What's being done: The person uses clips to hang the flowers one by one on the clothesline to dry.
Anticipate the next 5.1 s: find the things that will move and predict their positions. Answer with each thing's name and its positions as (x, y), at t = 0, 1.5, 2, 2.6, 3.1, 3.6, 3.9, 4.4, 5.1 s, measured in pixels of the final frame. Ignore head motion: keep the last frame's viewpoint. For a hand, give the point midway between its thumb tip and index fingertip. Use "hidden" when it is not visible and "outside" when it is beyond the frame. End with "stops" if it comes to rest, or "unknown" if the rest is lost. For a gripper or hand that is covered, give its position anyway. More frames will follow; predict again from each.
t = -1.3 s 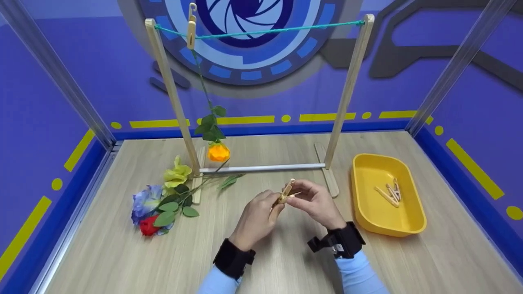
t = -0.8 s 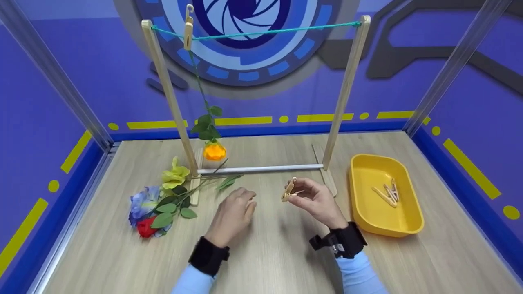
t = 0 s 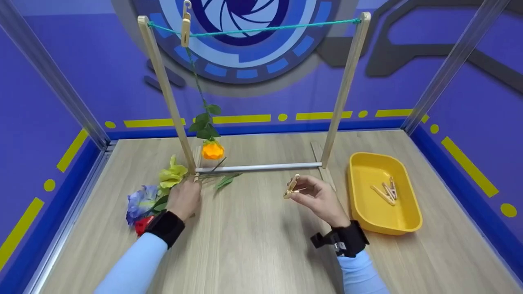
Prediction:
blue iris flower: (145, 203) (145, 198) (140, 192) (156, 179) (186, 186) (251, 194) (280, 198) (295, 199) (296, 208)
cream hooked clip: (291, 187) (293, 187) (293, 187) (294, 186) (299, 184) (304, 181) (307, 180) stops
left hand: (199, 192) (195, 190) (192, 182) (209, 180) (239, 187) (257, 185) (256, 184) (260, 194) (264, 206)
right hand: (294, 192) (295, 191) (296, 191) (297, 191) (301, 189) (306, 187) (310, 185) stops

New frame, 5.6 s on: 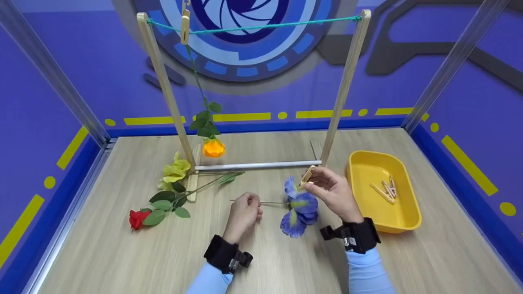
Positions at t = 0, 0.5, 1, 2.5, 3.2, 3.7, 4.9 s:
blue iris flower: (294, 205) (294, 205) (294, 205) (275, 214) (261, 202) (243, 183) (231, 136)
cream hooked clip: (306, 178) (303, 179) (301, 181) (300, 181) (297, 180) (292, 154) (240, 21)
left hand: (261, 201) (250, 203) (251, 206) (254, 184) (250, 171) (242, 153) (229, 95)
right hand: (308, 184) (307, 184) (303, 186) (300, 186) (299, 185) (293, 159) (239, 30)

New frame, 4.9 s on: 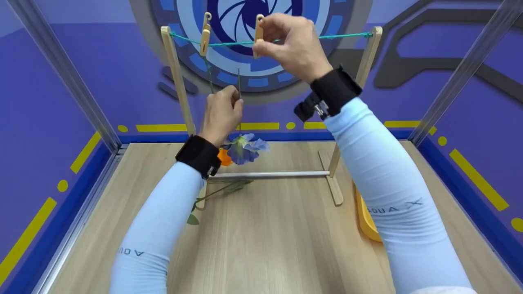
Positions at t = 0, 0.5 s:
cream hooked clip: (259, 36) (245, 27)
left hand: (244, 105) (243, 93)
right hand: (257, 44) (247, 31)

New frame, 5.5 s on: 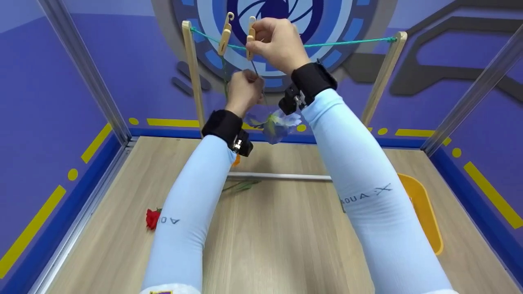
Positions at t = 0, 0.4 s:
blue iris flower: (274, 122) (259, 124)

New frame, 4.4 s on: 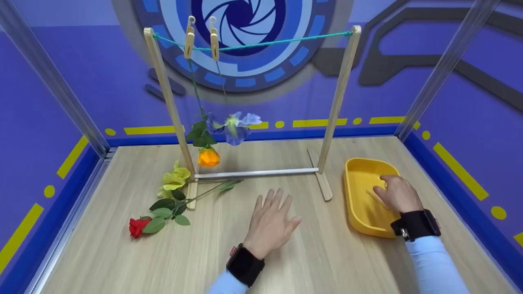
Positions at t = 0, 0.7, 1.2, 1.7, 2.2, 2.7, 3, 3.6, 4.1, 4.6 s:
cream hooked clip: hidden hidden hidden hidden (355, 165) (321, 181) (309, 188) (288, 198) stops
left hand: (297, 209) (319, 215) (325, 216) (317, 215) (303, 211) (287, 206) (284, 203) (282, 205) (283, 205) (286, 205)
right hand: (379, 185) (375, 196) (375, 197) (370, 193) (356, 176) (321, 182) (309, 189) (293, 196) stops

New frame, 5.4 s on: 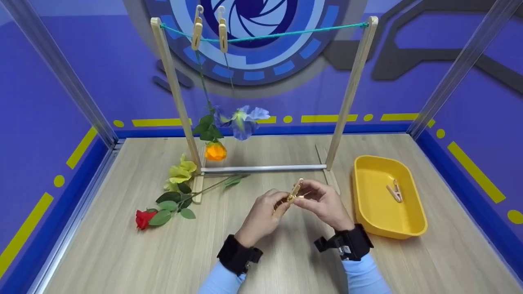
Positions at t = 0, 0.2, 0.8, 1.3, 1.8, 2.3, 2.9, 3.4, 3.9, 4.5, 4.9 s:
red rose with leafy stem: (169, 208) (169, 208) (169, 208) (169, 208) (167, 211) (160, 209) (210, 207) (232, 202) (259, 198) (272, 195) (278, 198)
cream hooked clip: (294, 192) (297, 190) (304, 188) (305, 188) (305, 188) (307, 186) (309, 186) stops
left hand: (293, 201) (275, 191) (231, 186) (214, 187) (214, 188) (210, 187) (226, 179) (247, 173) (257, 172) (258, 180) (257, 187)
right hand: (298, 196) (300, 195) (305, 194) (306, 194) (307, 194) (309, 192) (311, 192) stops

